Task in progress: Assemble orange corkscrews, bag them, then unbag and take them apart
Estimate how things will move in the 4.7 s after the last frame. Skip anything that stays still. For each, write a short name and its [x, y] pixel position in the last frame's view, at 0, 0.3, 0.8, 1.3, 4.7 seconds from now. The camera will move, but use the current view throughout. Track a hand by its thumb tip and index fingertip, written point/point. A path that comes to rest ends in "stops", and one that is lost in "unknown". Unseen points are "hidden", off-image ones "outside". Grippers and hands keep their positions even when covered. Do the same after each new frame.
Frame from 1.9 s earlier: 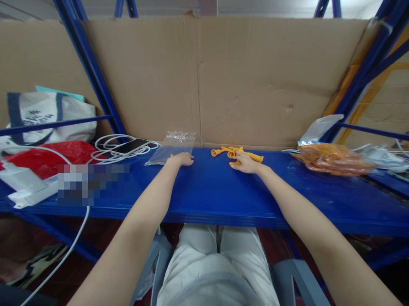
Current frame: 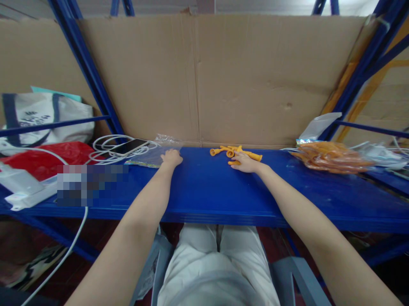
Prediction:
clear plastic bag with colorful header: [330, 153] [330, 153] [330, 153] [331, 154] [318, 148]
bunch of orange corkscrews: [326, 152] [326, 152] [326, 152] [329, 152] [318, 147]
left hand: [179, 158]/[179, 155] [188, 157]/[192, 155] [191, 158]/[196, 157] stops
right hand: [229, 166]/[228, 159] [229, 163]/[228, 159] [286, 147]/[285, 142] [319, 151]/[308, 142] [301, 143]/[290, 142]

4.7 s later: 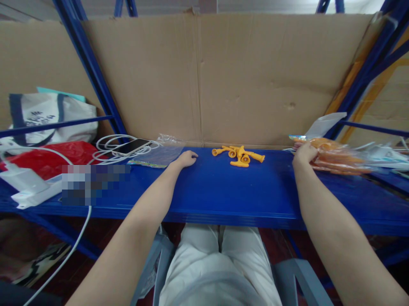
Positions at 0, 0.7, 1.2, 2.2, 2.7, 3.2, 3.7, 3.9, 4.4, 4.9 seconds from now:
clear plastic bag with colorful header: [323, 148] [253, 138] [235, 150] [232, 144] [236, 144] [235, 146] [237, 143] [236, 142] [236, 142] [233, 145]
bunch of orange corkscrews: [323, 147] [250, 138] [237, 148] [231, 148] [236, 149] [235, 149] [233, 149] [233, 149] [234, 150] [230, 152]
left hand: [194, 159]/[198, 157] [205, 157]/[200, 138] [216, 165]/[217, 164] [214, 144]/[215, 145] [218, 150]/[224, 138] [222, 151]/[223, 144] [218, 144]/[223, 143] [219, 141]/[222, 138] [226, 146]/[227, 139] [225, 145]/[224, 149]
right hand: [304, 143]/[294, 142] [245, 140]/[249, 149] [243, 144]/[250, 152] [240, 143]/[244, 136] [243, 134]/[244, 137] [243, 137]/[246, 140] [246, 130]/[248, 133] [246, 127]/[248, 131] [241, 132]/[244, 134] [233, 142]/[235, 141]

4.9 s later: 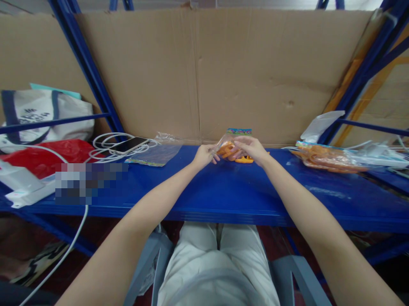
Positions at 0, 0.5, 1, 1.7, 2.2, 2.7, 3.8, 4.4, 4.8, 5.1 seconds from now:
clear plastic bag with colorful header: [231, 144] [231, 143] [230, 141] [230, 140] [231, 142] [233, 138] [222, 147] [221, 145] [223, 148] [221, 152]
left hand: [223, 144]/[223, 148] [224, 142]/[223, 144] [222, 144]/[220, 149] [222, 139]/[220, 144] [225, 144]/[224, 149] [214, 131]/[215, 132] [207, 134]/[209, 139] [200, 128]/[206, 137] stops
right hand: [231, 140]/[233, 139] [234, 134]/[236, 138] [235, 132]/[236, 132] [238, 130]/[238, 133] [239, 130]/[241, 134] [246, 125]/[245, 124] [234, 137]/[243, 138] [237, 138]/[244, 142] [240, 133]/[245, 140] [236, 136]/[243, 142]

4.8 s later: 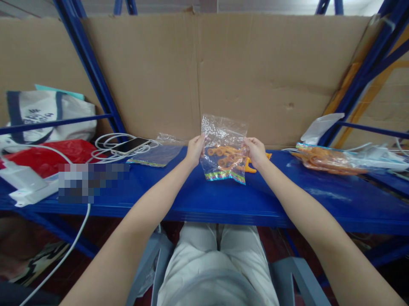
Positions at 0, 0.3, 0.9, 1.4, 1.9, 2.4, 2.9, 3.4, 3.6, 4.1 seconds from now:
clear plastic bag with colorful header: [224, 149] [222, 153] [238, 136] [241, 134] [241, 134] [239, 137] [233, 139] [235, 135] [235, 135] [239, 147]
left hand: [203, 132]/[208, 139] [201, 133]/[205, 138] [212, 130]/[216, 142] [216, 135]/[214, 145] [233, 149]/[232, 163] [228, 150]/[225, 158] [232, 163]/[230, 163] [224, 157]/[227, 152] [224, 154]/[225, 154] [211, 155]/[212, 135]
right hand: [240, 135]/[246, 141] [236, 138]/[244, 143] [258, 134]/[260, 137] [264, 130]/[266, 137] [259, 133]/[263, 140] [259, 137]/[263, 140] [255, 134]/[254, 140] [262, 135]/[262, 139] [263, 134]/[261, 139] [262, 142]/[259, 143]

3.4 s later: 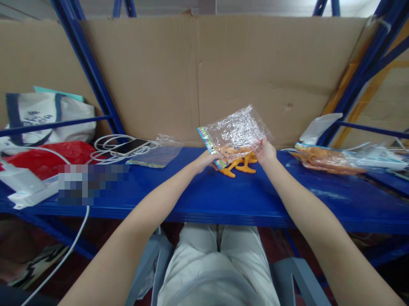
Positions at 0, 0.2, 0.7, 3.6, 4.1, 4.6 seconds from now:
clear plastic bag with colorful header: [235, 135] [234, 135] [238, 147] [152, 153] [148, 151] [148, 151]
left hand: [224, 158]/[226, 153] [223, 154]/[225, 154] [211, 156]/[212, 136] [178, 160]/[173, 158] [170, 161]/[165, 155] [169, 159]/[165, 153]
right hand: [262, 135]/[261, 140] [262, 134]/[260, 139] [261, 143]/[258, 143] [251, 141]/[250, 141] stops

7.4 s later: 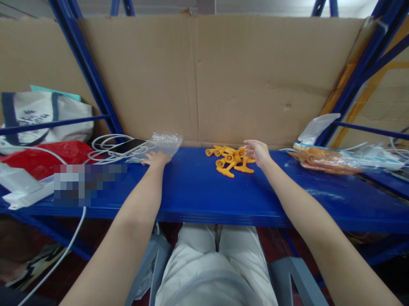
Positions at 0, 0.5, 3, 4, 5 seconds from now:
clear bag of orange corkscrews: [324, 157] [324, 157] [282, 141] [222, 154] [217, 155]
left hand: [169, 155]/[161, 151] [170, 155]/[164, 152] [179, 148]/[177, 145] [207, 143]/[210, 154] [204, 151]/[205, 152]
right hand: [245, 142]/[245, 142] [262, 141]/[261, 138] [283, 135]/[270, 138] [236, 148]/[234, 155] [241, 147]/[240, 149]

